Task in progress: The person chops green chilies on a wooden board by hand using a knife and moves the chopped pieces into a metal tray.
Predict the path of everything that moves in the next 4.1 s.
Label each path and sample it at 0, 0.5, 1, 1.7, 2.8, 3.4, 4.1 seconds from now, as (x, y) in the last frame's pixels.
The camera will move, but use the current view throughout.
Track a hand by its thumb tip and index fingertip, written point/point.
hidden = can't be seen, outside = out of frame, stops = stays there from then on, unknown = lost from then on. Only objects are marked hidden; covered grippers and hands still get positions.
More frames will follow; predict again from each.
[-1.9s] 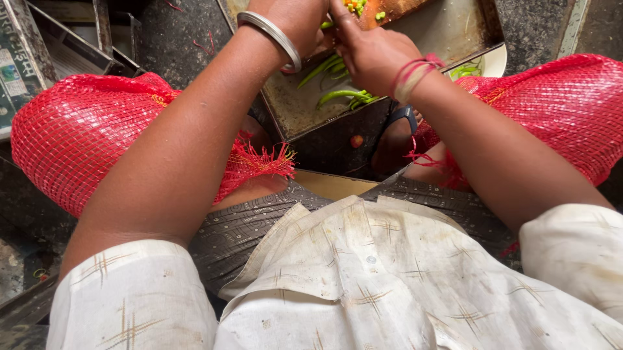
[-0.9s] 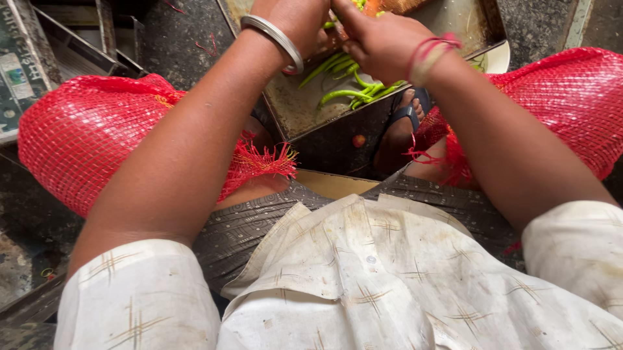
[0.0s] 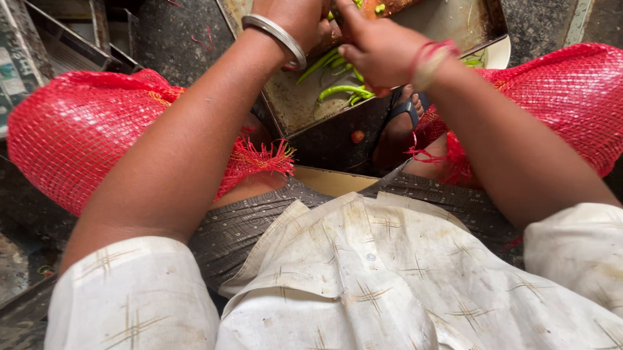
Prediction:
right hand: (349, 52)/(343, 6) (317, 33)/(321, 9) (341, 38)/(344, 25) (335, 41)/(335, 16) (349, 44)/(341, 12) (334, 44)/(333, 21) (331, 41)/(327, 7)

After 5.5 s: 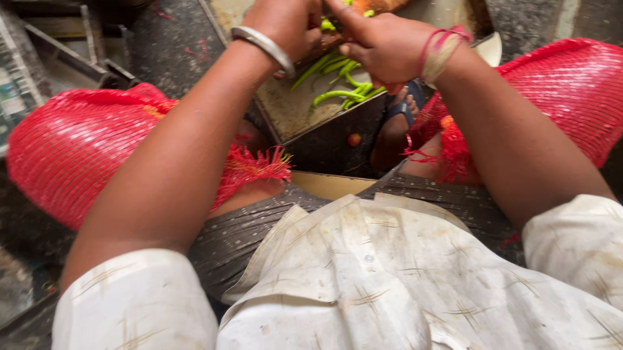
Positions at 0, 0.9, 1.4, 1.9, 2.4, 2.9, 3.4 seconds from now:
knife with red handle: (342, 28) (342, 33) (329, 34) (332, 43) (340, 27) (328, 39) (327, 40)
right hand: (345, 52)/outside (344, 55)/outside (331, 55)/(324, 19) (333, 58)/(327, 23) (354, 58)/outside (334, 56)/outside (333, 62)/(324, 17)

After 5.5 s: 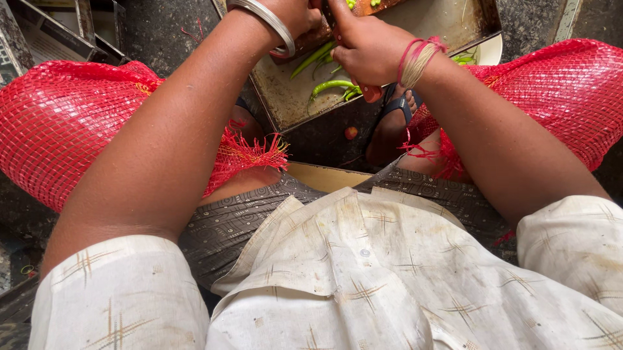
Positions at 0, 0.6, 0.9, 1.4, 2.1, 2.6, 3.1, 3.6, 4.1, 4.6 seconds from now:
knife with red handle: (334, 27) (351, 17) (347, 18) (354, 10) (339, 24) (342, 18) (341, 16) (339, 18) (338, 26) (335, 29)
small bunch of whole green chilies: (334, 84) (334, 84) (348, 84) (338, 31) (310, 24) (315, 20) (315, 19) (317, 17) stops
right hand: (339, 51)/(330, 5) (353, 36)/outside (349, 39)/outside (349, 35)/outside (346, 55)/outside (353, 49)/outside (348, 44)/outside (347, 44)/outside (343, 46)/outside (344, 45)/outside

